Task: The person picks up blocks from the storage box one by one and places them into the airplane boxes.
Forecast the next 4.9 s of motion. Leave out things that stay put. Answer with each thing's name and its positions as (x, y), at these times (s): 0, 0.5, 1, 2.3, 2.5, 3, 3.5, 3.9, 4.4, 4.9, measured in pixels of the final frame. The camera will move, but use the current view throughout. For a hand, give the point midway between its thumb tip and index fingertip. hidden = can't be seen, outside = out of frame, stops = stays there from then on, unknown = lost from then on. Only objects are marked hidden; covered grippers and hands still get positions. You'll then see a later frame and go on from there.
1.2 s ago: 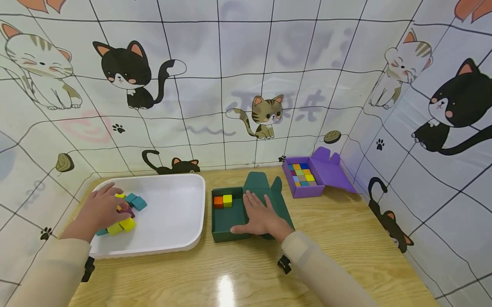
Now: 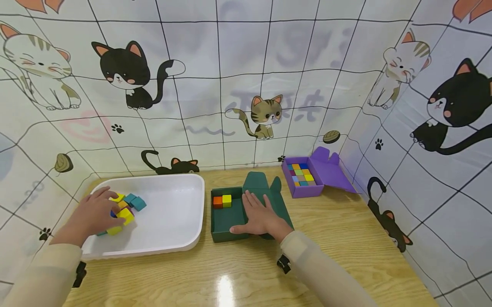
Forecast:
yellow block: (126, 217) (150, 203) (195, 186) (236, 196) (236, 197) stops
left hand: (125, 221) (149, 206) (195, 187) (236, 197) (236, 198) (238, 197) (238, 196) (236, 196) (215, 193) (172, 193)

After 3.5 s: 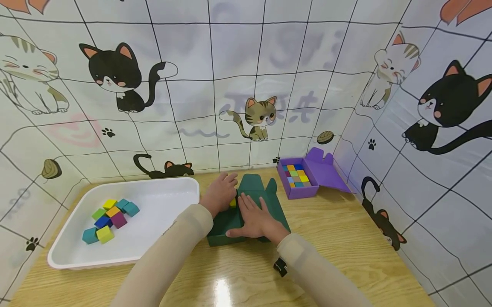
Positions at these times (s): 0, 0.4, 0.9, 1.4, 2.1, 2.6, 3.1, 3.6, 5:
pale yellow-green block: (105, 235) (105, 235) (105, 235) (105, 235) (105, 235) (105, 235) (105, 234) (105, 235) (173, 198)
left hand: (234, 198) (231, 198) (210, 196) (165, 197) (120, 217) (104, 235) (102, 238) (103, 238) (171, 199)

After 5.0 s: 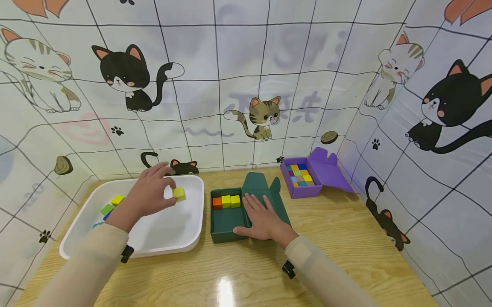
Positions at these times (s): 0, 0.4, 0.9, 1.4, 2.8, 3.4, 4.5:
pale yellow-green block: (178, 194) (208, 192) (219, 203) (220, 209) stops
left hand: (177, 195) (207, 193) (220, 202) (220, 208) (209, 196) (160, 201) (124, 218)

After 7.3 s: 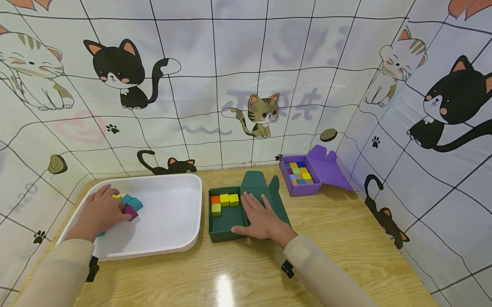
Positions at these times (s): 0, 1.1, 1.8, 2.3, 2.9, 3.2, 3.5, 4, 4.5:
magenta block: (131, 212) (206, 192) (226, 204) stops
left hand: (130, 216) (206, 195) (228, 205) (227, 208) (226, 207) (227, 203) (215, 196) (166, 193) (138, 202)

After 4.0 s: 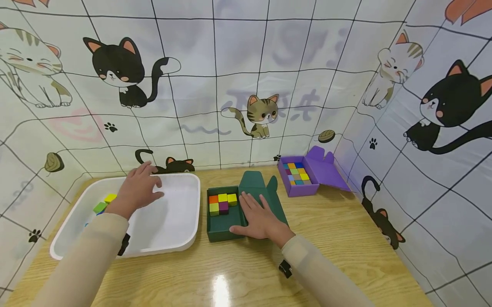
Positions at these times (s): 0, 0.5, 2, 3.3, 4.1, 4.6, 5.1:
teal block: (133, 204) (133, 204) (136, 206) (170, 198) (220, 191) (230, 198) (234, 202)
left hand: (164, 192) (136, 202) (133, 207) (169, 200) (221, 192) (231, 199) (233, 204)

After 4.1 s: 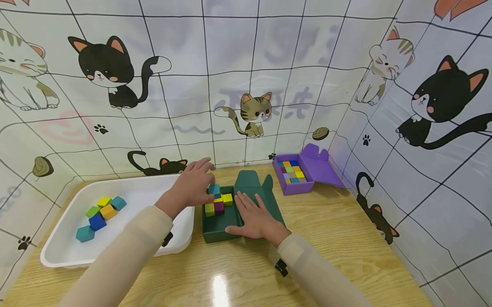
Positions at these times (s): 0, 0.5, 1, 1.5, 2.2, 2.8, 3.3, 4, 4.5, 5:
teal block: (214, 191) (225, 198) (229, 202) (230, 206) stops
left hand: (216, 192) (227, 199) (228, 204) (229, 206) (228, 201) (185, 194) (122, 208) (89, 233) stops

